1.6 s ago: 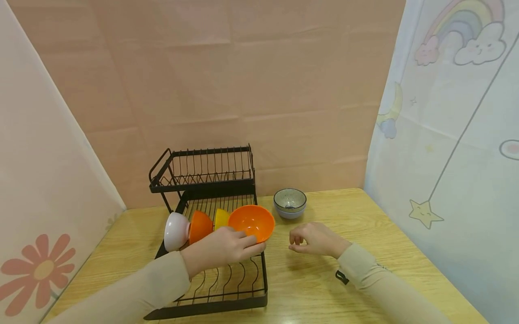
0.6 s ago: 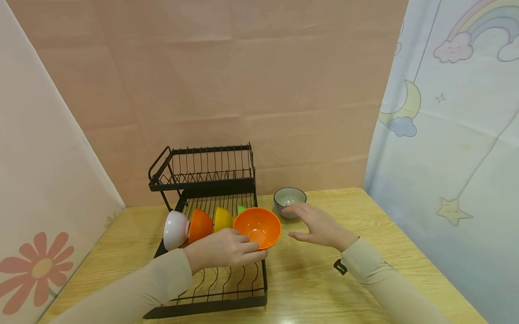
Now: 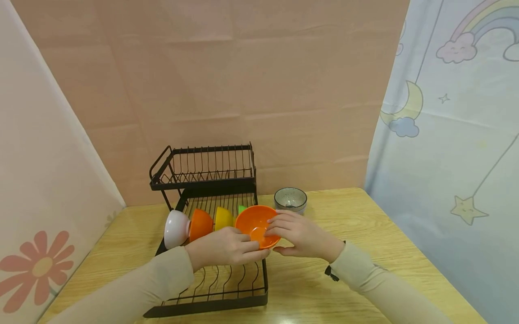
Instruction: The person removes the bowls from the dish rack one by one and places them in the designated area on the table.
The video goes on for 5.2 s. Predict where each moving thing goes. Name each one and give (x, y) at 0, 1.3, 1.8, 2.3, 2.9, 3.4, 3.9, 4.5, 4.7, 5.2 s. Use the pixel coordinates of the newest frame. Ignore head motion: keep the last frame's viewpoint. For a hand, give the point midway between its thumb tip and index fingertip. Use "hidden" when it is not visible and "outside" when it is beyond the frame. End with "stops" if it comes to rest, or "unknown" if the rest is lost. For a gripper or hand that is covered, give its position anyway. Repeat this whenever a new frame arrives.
orange plastic bowl: (258, 226) (261, 228) (262, 227) (266, 230) (267, 229) (267, 228) (269, 225) (283, 207) (286, 211) (284, 226)
left hand: (266, 255) (268, 257) (269, 256) (268, 248) (241, 215) (232, 262) (235, 269) stops
right hand: (273, 247) (278, 248) (279, 247) (279, 250) (282, 251) (281, 250) (284, 247) (296, 228) (297, 231) (295, 243)

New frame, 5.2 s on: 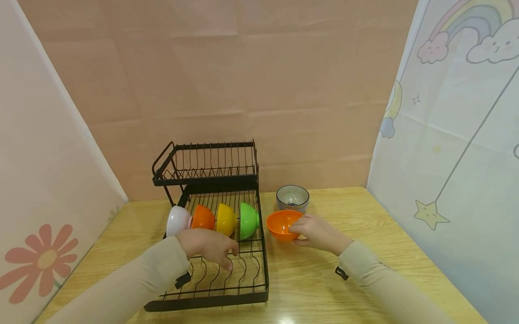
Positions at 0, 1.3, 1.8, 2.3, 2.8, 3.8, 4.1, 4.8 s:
left hand: (236, 268) (235, 270) (234, 271) (235, 271) (235, 271) (236, 270) (236, 270) (242, 219)
right hand: (296, 242) (292, 250) (291, 250) (288, 250) (296, 224) (318, 230) stops

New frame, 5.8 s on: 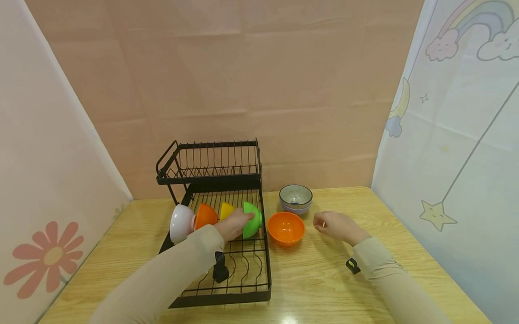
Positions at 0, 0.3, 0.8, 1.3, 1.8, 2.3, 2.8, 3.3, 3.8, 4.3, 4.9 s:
green plastic bowl: (252, 220) (251, 220) (250, 217) (248, 214) (258, 214) (267, 219) stops
left hand: (256, 215) (255, 213) (252, 210) (248, 206) (263, 218) (261, 241) stops
right hand: (322, 230) (320, 230) (318, 230) (318, 229) (317, 229) (318, 228) (316, 225) (295, 216) (280, 238) stops

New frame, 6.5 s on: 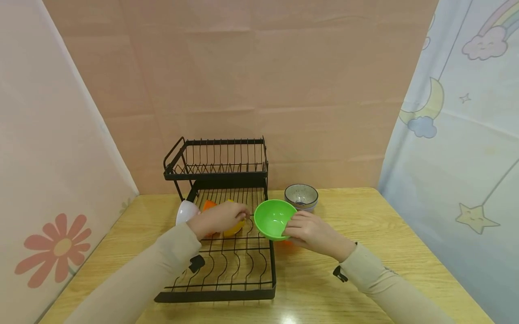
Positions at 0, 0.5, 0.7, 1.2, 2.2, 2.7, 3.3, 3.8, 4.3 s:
green plastic bowl: (276, 220) (276, 219) (276, 220) (276, 221) (288, 208) (295, 210) (293, 221) (292, 224) (292, 225)
left hand: (251, 218) (247, 236) (247, 237) (246, 243) (245, 246) stops
right hand: (289, 240) (290, 240) (290, 241) (290, 242) (299, 231) (305, 230) (304, 237) stops

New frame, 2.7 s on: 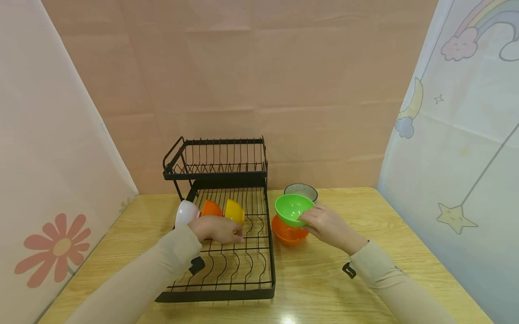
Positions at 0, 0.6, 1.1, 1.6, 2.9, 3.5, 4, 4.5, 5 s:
green plastic bowl: (294, 210) (293, 220) stops
left hand: (245, 247) (245, 247) (244, 248) (244, 247) (243, 249) (242, 250) (243, 249) (243, 251) (246, 235)
right hand: (305, 229) (303, 237) (302, 237) (301, 239) (299, 240) (296, 238) (319, 211) (326, 226) (326, 227)

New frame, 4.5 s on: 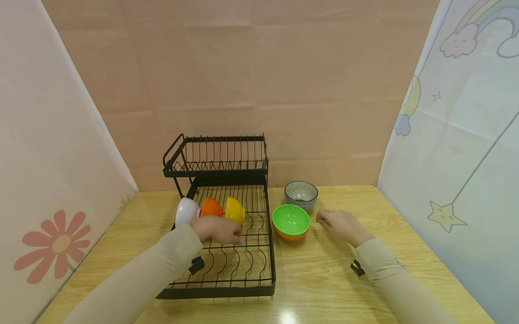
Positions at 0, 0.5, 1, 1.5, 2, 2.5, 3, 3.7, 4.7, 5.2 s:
yellow plastic bowl: (235, 212) (235, 212) (235, 212) (234, 215) (234, 214) (238, 211) (252, 201) (277, 215) stops
left hand: (243, 248) (246, 233) (233, 197) (237, 208) (237, 209) (242, 202) (260, 213) (276, 238) stops
right hand: (326, 223) (326, 225) (322, 224) (323, 225) (322, 225) (323, 226) (323, 225) (325, 225) (296, 214) (286, 235)

